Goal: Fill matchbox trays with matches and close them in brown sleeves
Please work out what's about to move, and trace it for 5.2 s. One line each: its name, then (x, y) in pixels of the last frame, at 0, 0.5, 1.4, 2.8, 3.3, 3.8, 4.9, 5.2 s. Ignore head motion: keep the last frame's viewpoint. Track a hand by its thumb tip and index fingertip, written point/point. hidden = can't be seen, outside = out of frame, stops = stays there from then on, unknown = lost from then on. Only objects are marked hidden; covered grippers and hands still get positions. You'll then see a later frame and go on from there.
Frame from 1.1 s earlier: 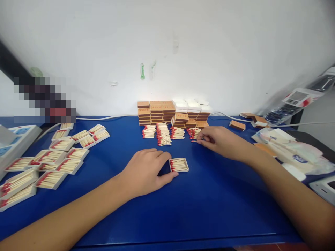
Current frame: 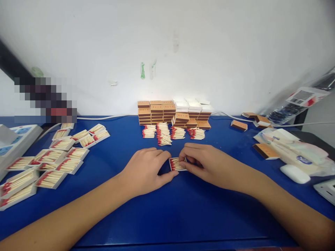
right hand: (182, 162)/(185, 167) (200, 139)/(196, 142) (201, 141)/(202, 145) (201, 146)/(203, 149) (197, 147)/(201, 151) (182, 161)/(182, 162) (183, 115)/(193, 122) (184, 113)/(198, 120)

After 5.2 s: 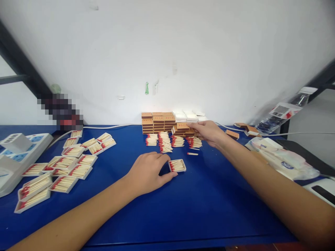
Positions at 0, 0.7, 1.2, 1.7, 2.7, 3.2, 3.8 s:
white matchbox tray full of matches: (177, 166) (177, 166) (177, 166) (175, 165) (177, 145) stops
brown matchbox sleeve: (182, 126) (180, 127) (168, 148) (159, 146) (163, 148) (162, 146) (164, 145)
left hand: (176, 173)/(168, 164) (166, 155)/(160, 148) (165, 159)/(161, 145) (157, 153)/(154, 143) (160, 157)/(158, 148) (160, 154)/(157, 146) (161, 152)/(160, 143)
right hand: (183, 124)/(196, 129) (181, 126)/(194, 134) (173, 151)/(182, 154) (182, 175)/(179, 164) (180, 151)/(175, 141) (178, 147)/(175, 139) (177, 141)/(175, 139)

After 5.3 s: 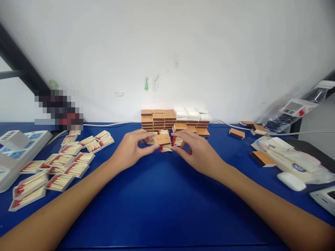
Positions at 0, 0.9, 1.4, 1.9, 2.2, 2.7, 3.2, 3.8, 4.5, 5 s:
brown matchbox sleeve: (162, 139) (147, 113) stops
brown matchbox sleeve: (181, 127) (181, 127) (181, 127) (181, 127) (181, 127) (181, 127) (179, 126) (181, 126) (158, 148) (130, 143)
left hand: (157, 145)/(158, 138) (147, 122)/(143, 114) (154, 148)/(151, 147) (161, 160)/(158, 160) (161, 162)/(157, 163) (160, 162)/(156, 163) (163, 163)/(159, 162) (162, 156)/(160, 145) (156, 154)/(154, 146) (129, 147)/(123, 144)
right hand: (176, 147)/(170, 137) (184, 137)/(182, 140) (201, 125)/(199, 129) (211, 119)/(209, 118) (210, 120)/(209, 122) (199, 124)/(203, 132) (182, 125)/(187, 132) (185, 125)/(190, 134) (193, 127)/(196, 133) (209, 120)/(207, 121)

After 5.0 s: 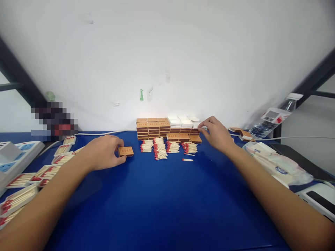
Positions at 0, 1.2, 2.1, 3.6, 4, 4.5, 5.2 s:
white matchbox tray: (195, 121) (167, 171) (166, 170) (165, 168) stops
red-tipped match: (187, 160) (173, 163) (167, 175) hidden hidden hidden hidden
red-tipped match: hidden hidden (182, 156) (168, 162) (169, 165) hidden hidden
left hand: (125, 156)/(119, 153) (164, 179)/(161, 169) (163, 177)/(161, 167) (161, 174)/(158, 166) (161, 173)/(159, 166) (159, 171)/(159, 164) (158, 171)/(158, 164)
right hand: (201, 128)/(199, 128) (177, 163)/(179, 165) (184, 156)/(187, 159) (174, 159)/(175, 161) (174, 161)/(175, 163) (181, 158)/(182, 160) (184, 156)/(185, 160)

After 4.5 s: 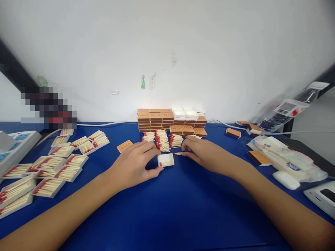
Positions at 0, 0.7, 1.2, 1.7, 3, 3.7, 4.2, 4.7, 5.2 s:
white matchbox tray: (166, 160) (165, 161) (165, 160) (165, 160) (168, 166) (170, 168) (170, 167) (169, 166) (168, 165)
left hand: (161, 165)/(161, 157) (160, 165)/(160, 158) (161, 165)/(160, 158) (160, 165)/(160, 158) (164, 173)/(162, 164) (164, 173)/(162, 166) (164, 173)/(163, 165) (164, 171)/(162, 163) (163, 170)/(161, 162)
right hand: (184, 151)/(186, 154) (187, 149)/(189, 154) (180, 152)/(182, 155) (181, 154)/(185, 157) (175, 162)/(175, 165) (179, 148)/(175, 147) (180, 148)/(178, 150) (181, 149)/(181, 151) (181, 150)/(182, 153)

